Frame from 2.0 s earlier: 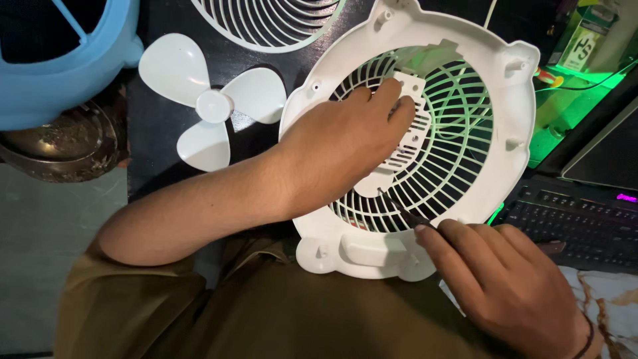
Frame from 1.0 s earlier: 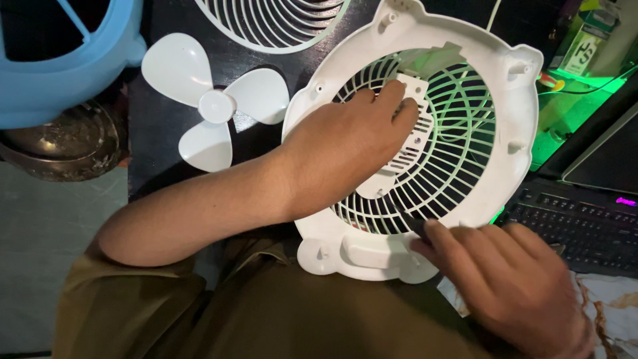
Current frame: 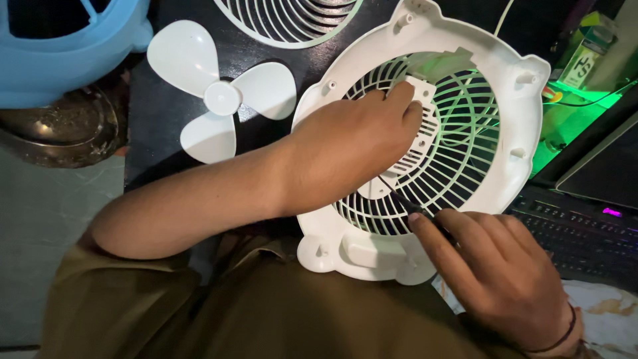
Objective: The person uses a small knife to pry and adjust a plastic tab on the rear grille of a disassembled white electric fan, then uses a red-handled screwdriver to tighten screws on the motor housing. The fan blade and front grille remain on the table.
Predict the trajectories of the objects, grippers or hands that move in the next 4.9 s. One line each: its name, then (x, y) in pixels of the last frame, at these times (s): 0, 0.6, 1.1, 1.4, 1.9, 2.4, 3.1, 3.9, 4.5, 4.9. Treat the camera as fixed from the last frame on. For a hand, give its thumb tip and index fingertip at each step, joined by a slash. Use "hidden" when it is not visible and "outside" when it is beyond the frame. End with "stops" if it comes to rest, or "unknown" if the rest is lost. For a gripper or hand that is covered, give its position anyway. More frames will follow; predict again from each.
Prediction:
black-handled screwdriver: (414, 207) (423, 195) (410, 200) (406, 198) (415, 199) (412, 197) (403, 197) (403, 199) (410, 199) (412, 203)
left hand: (374, 144)/(391, 122) (378, 142)/(380, 130) (380, 140)/(381, 126) (378, 143)/(382, 128) (380, 139)/(387, 127) (380, 138)/(387, 122) (381, 137)/(386, 123) (382, 134)/(384, 126) (378, 141)/(381, 128) (376, 143)/(380, 131)
right hand: (447, 250)/(423, 211) (422, 212)/(453, 197) (409, 217)/(429, 192) (411, 219)/(423, 191) (412, 219)/(440, 192) (413, 217)/(436, 190) (411, 224)/(422, 199) (409, 224)/(421, 196) (438, 226)/(431, 197) (413, 217)/(436, 194)

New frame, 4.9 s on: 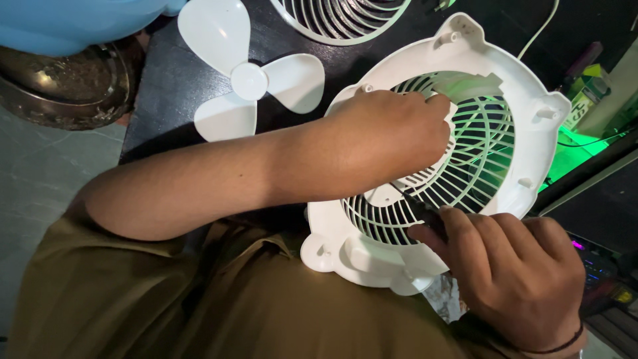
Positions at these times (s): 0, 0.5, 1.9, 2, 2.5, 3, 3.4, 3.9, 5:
black-handled screwdriver: (428, 216) (424, 221) (430, 242) (431, 238) (446, 248) (440, 225) (433, 219) (425, 215) (418, 211)
right hand: (427, 231)/(454, 211) (417, 238)/(457, 231) (469, 308)/(441, 248) (471, 308)/(441, 251) (486, 301)/(467, 250) (455, 257)/(457, 219) (471, 268)/(451, 221) (470, 271)/(444, 219) (451, 268)/(437, 216)

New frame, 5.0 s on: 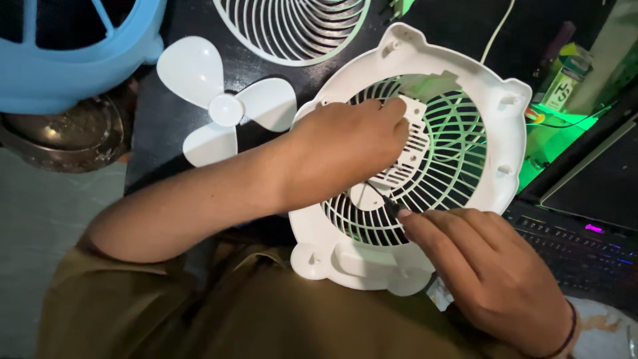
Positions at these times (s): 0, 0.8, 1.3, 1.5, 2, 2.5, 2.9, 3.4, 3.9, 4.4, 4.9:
black-handled screwdriver: (394, 207) (409, 213) (417, 219) (418, 213) (412, 216) (437, 228) (529, 141) (503, 130) (498, 125) (505, 114) (490, 118)
left hand: (372, 148)/(381, 137) (369, 151)/(413, 121) (364, 153)/(419, 124) (359, 153)/(416, 123) (360, 152)/(412, 123) (363, 157)/(421, 124) (390, 197)/(425, 101) (376, 190)/(400, 103) (376, 187)/(399, 98) (365, 188)/(397, 104) (371, 187)/(402, 105)
right hand: (433, 259)/(410, 210) (424, 250)/(426, 216) (439, 264)/(425, 228) (444, 256)/(429, 218) (415, 245)/(418, 217) (430, 261)/(446, 226) (509, 160)/(556, 137) (480, 142)/(525, 120) (476, 137)/(517, 114) (481, 127)/(516, 103) (472, 131)/(503, 105)

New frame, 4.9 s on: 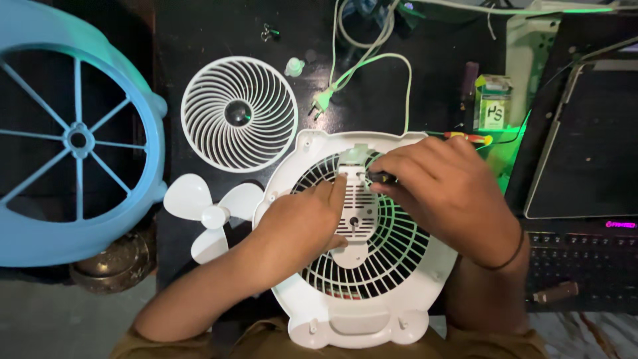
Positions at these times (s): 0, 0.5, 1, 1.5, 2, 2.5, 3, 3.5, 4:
left hand: (340, 247)/(340, 177) (338, 245)/(338, 175) (324, 209)/(331, 198) (344, 193)/(355, 163) (362, 192)/(372, 170) (365, 195)/(381, 167) (362, 192)/(378, 171) (364, 195)/(381, 170) (362, 190)/(373, 166)
right hand: (378, 188)/(381, 168) (391, 191)/(381, 172) (383, 201)/(375, 178) (365, 199)/(402, 178) (381, 208)/(379, 172) (370, 199)/(403, 181) (382, 206)/(377, 175) (368, 195)/(398, 177) (373, 195)/(379, 169)

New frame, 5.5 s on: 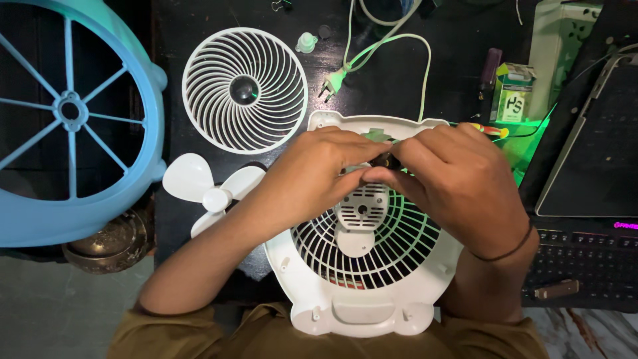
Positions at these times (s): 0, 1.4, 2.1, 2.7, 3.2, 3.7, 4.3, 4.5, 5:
black-handled screwdriver: (389, 160) (387, 161) (384, 166) (381, 168) (386, 164) (409, 170) (397, 168) (396, 166) (386, 169)
left hand: (367, 174)/(390, 144) (381, 179)/(389, 152) (377, 177)/(389, 155) (372, 176)/(386, 156) (369, 177)/(388, 145) (373, 179)/(395, 153) (376, 179)/(390, 156) (377, 176)/(394, 151) (369, 177)/(382, 162)
right hand: (370, 181)/(404, 160) (383, 176)/(394, 149) (386, 182)/(388, 152) (388, 186)/(382, 155) (376, 180)/(397, 155) (414, 191)/(421, 163) (403, 195)/(394, 163) (390, 185)/(399, 157) (391, 202)/(388, 152)

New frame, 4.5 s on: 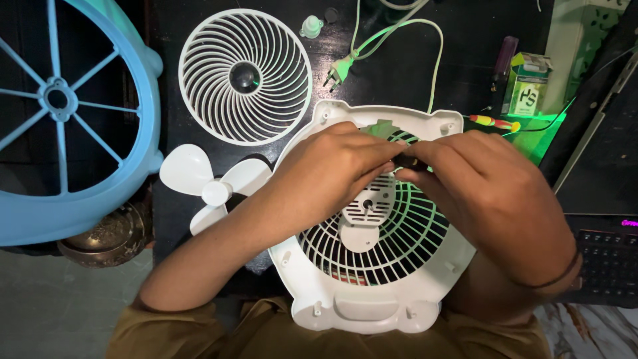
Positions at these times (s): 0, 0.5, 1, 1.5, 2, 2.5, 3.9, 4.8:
black-handled screwdriver: (409, 162) (399, 165) (408, 159) (403, 161) (408, 160) (403, 162) (410, 159) (428, 284)
left hand: (387, 172)/(406, 146) (379, 172)/(393, 156) (358, 176)/(402, 139) (386, 171)/(397, 150) (388, 172)/(406, 142) (383, 175)/(389, 162) (379, 174)/(402, 143) (369, 215)/(385, 176)
right hand: (402, 182)/(413, 152) (403, 199)/(402, 147) (392, 174)/(433, 164) (410, 190)/(411, 148) (402, 180)/(419, 156) (404, 185)/(413, 151) (395, 169)/(429, 154) (429, 308)/(440, 277)

